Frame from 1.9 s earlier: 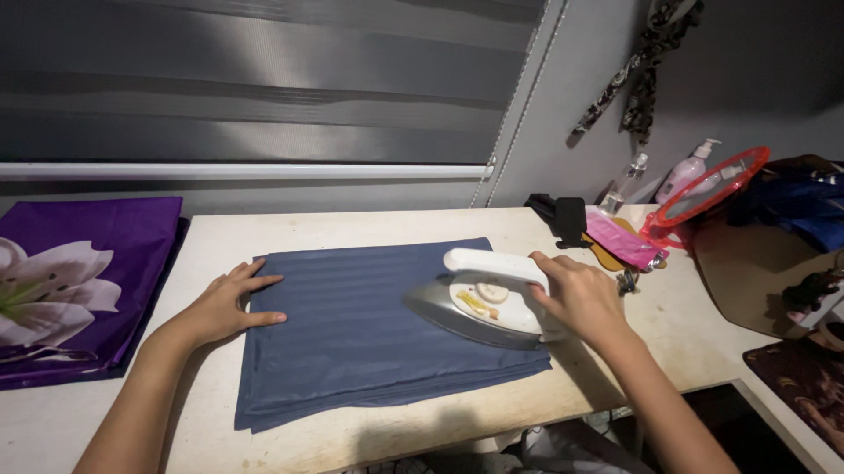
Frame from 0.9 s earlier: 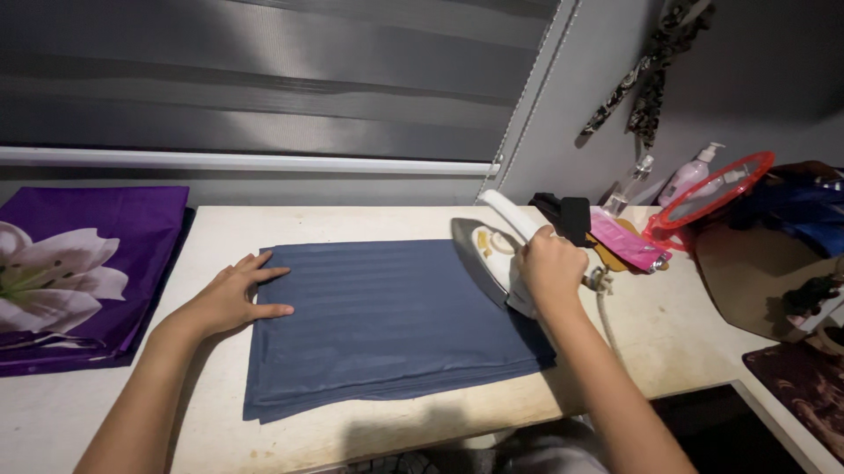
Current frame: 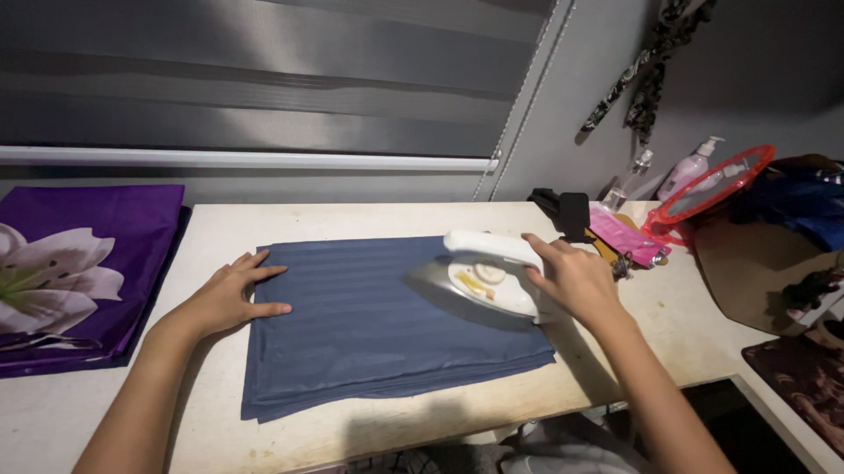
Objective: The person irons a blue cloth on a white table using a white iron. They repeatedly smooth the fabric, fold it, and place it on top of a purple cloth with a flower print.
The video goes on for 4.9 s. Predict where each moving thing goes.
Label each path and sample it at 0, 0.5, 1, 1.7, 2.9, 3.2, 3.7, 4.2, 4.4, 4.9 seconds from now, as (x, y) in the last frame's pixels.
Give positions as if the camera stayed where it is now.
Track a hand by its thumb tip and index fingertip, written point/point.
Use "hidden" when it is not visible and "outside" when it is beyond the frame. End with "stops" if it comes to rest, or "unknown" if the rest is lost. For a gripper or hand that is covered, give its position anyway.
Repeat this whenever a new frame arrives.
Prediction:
white clothes iron: (485, 279) (492, 321) (459, 276) (430, 257) (499, 327) (485, 327) (421, 341) (355, 349) (355, 345) (363, 288)
left hand: (291, 317)/(284, 270) (292, 317)/(286, 270) (291, 319)/(284, 272) (290, 320)/(283, 272) (291, 319)/(284, 272) (292, 321)/(285, 272) (291, 321)/(284, 273) (288, 321)/(281, 273) (288, 318)/(282, 273) (277, 313)/(270, 247)
right hand: (529, 271)/(527, 237) (540, 293)/(524, 253) (487, 270)/(500, 235) (455, 248)/(472, 222) (545, 302)/(534, 269) (529, 305)/(519, 272) (470, 305)/(454, 269) (403, 312)/(389, 276) (404, 308)/(388, 269) (408, 271)/(401, 230)

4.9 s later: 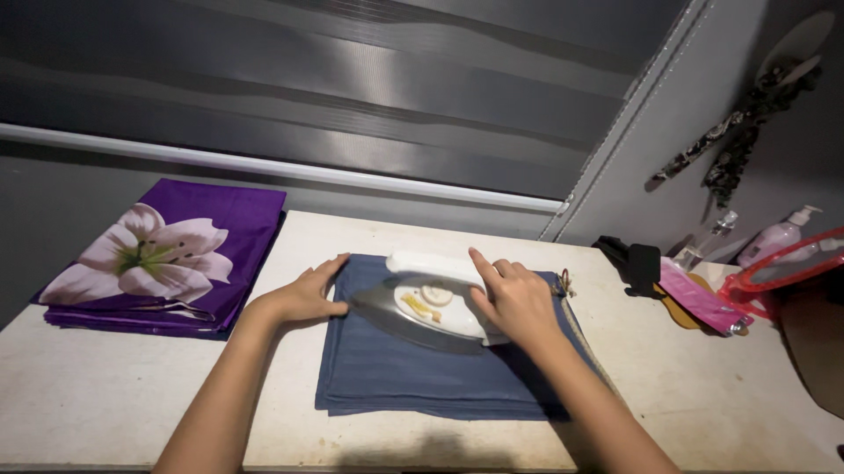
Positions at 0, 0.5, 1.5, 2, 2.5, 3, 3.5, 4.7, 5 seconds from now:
white clothes iron: (430, 300) (421, 270) (441, 341) (454, 276) (461, 299) (511, 347) (555, 353) (442, 282) (485, 307)
left hand: (347, 312)/(348, 252) (353, 332)/(343, 239) (362, 306)/(354, 261) (362, 307)/(359, 274) (379, 316)/(370, 268) (375, 318)/(367, 274) (374, 319)/(367, 276) (369, 312)/(365, 276) (368, 310)/(365, 275)
right hand: (474, 290)/(473, 250) (447, 266)/(458, 232) (491, 314)/(476, 278) (484, 271)/(492, 237) (504, 289)/(502, 256) (566, 334)/(558, 295) (614, 339)/(607, 301) (480, 277)/(488, 241) (532, 298)/(531, 262)

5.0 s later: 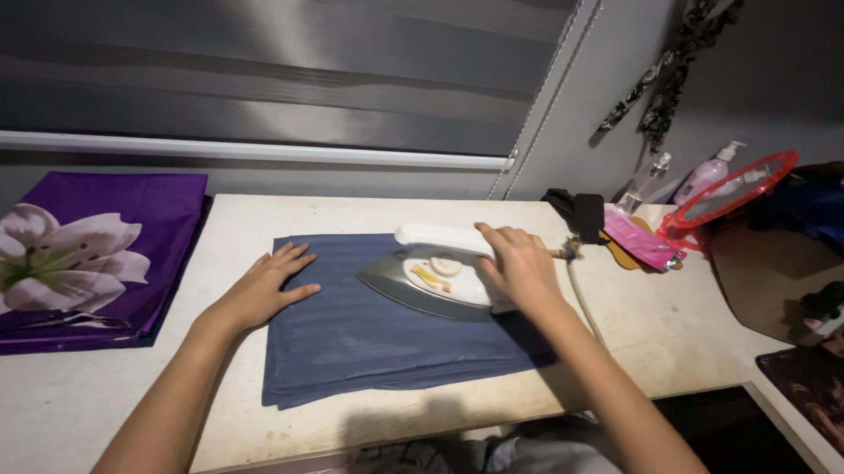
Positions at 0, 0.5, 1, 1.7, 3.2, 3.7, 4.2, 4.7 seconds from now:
white clothes iron: (438, 274) (499, 316) (508, 264) (520, 256) (475, 258) (457, 250) (467, 302) (503, 319)
right hand: (483, 261)/(480, 225) (548, 293)/(540, 260) (547, 249)/(544, 213) (550, 247)/(560, 215) (518, 243)/(514, 207) (493, 237)/(488, 206) (514, 284)/(505, 250) (556, 296)/(542, 273)

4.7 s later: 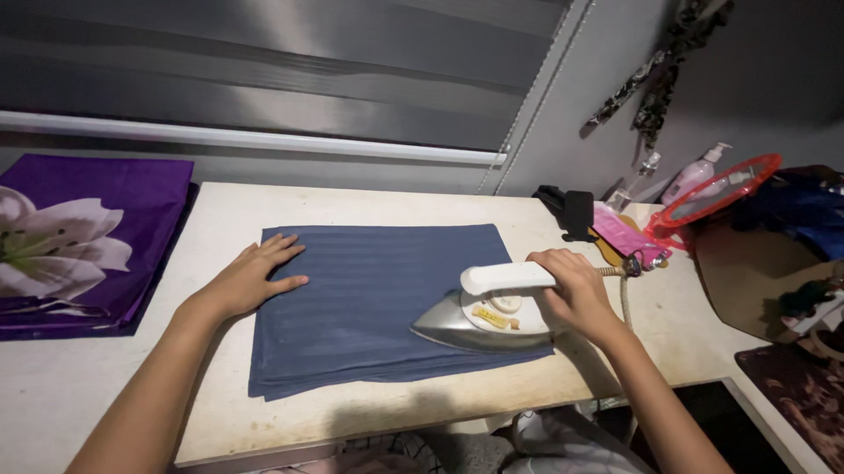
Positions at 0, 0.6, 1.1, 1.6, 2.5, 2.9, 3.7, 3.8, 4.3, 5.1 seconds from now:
white clothes iron: (493, 309) (459, 312) (398, 260) (339, 240) (335, 310) (371, 320) (484, 324) (487, 323) (443, 315) (335, 328)
left hand: (308, 283)/(301, 247) (309, 283)/(301, 247) (310, 283)/(292, 237) (252, 224)/(251, 196) (293, 274)/(282, 239) stops
right hand: (545, 287)/(532, 264) (494, 290)/(494, 247) (428, 244)/(438, 204) (363, 219)/(376, 190) (381, 271)/(365, 244) (415, 283)/(404, 254) (527, 291)/(524, 267) (530, 288)/(526, 264) (486, 278)/(481, 257) (380, 285)/(371, 260)

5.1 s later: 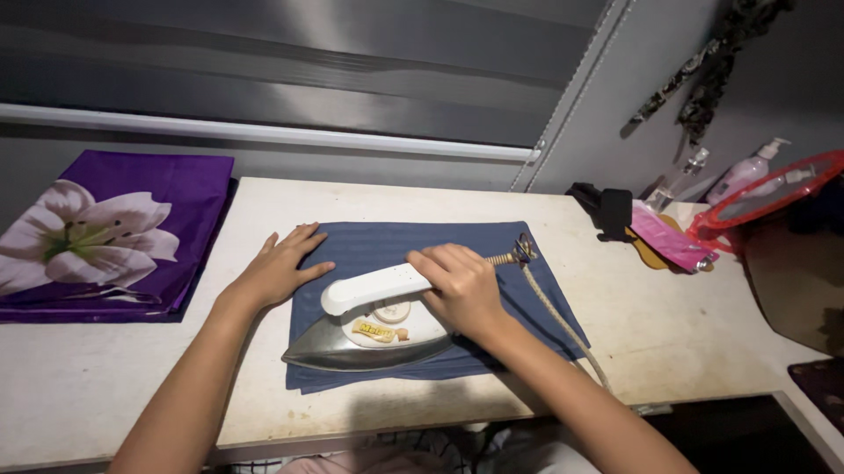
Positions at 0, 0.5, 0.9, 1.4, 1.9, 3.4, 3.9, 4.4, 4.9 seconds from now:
white clothes iron: (377, 321) (424, 316) (488, 315) (509, 313) (423, 298) (517, 293) (465, 281) (378, 257) (369, 267)
left hand: (334, 269)/(323, 234) (333, 267)/(322, 233) (333, 266)/(323, 235) (334, 268)/(324, 234) (333, 268)/(324, 234) (331, 265)/(323, 233) (313, 244)/(317, 224) (303, 229)/(307, 216) (296, 230)/(308, 218)
right hand: (421, 281)/(413, 255) (465, 281)/(460, 251) (537, 286)/(532, 254) (552, 285)/(547, 254) (468, 268)/(455, 236) (571, 286)/(585, 247) (507, 267)/(517, 230) (416, 243)/(425, 208) (416, 253)/(409, 215)

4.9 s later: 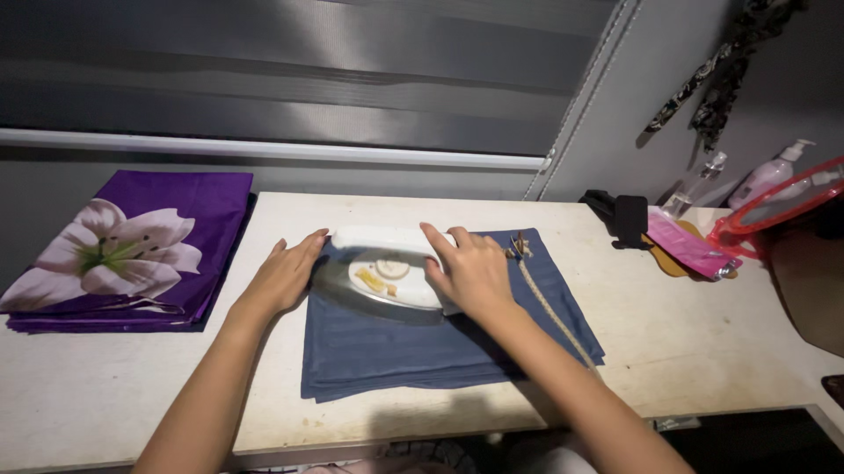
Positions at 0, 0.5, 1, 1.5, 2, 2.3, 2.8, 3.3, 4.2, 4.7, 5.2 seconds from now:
white clothes iron: (385, 276) (410, 320) (507, 300) (508, 272) (433, 260) (409, 259) (475, 260) (556, 271) (593, 236) stops
blue striped cloth: (442, 316) (442, 316) (442, 316) (442, 316) (442, 316) (442, 316) (442, 316) (442, 316) (445, 309) (403, 296) (414, 295)
left hand: (314, 241)/(326, 230) (337, 268)/(325, 237) (339, 269)/(331, 240) (341, 270)/(333, 241) (338, 270)/(319, 224) (337, 270)/(327, 232) (338, 269)/(335, 245) (338, 270)/(326, 241) (349, 270)/(344, 256) (373, 179)/(373, 176) (447, 256)/(445, 246)
right hand: (431, 263)/(424, 225) (459, 296)/(453, 254) (556, 290)/(558, 251) (545, 264)/(559, 237) (461, 253)/(473, 220) (435, 251)/(442, 219) (505, 251)/(514, 222) (592, 260)/(614, 239) (618, 247)/(637, 245) (623, 246)/(644, 242) (621, 246)/(641, 239)

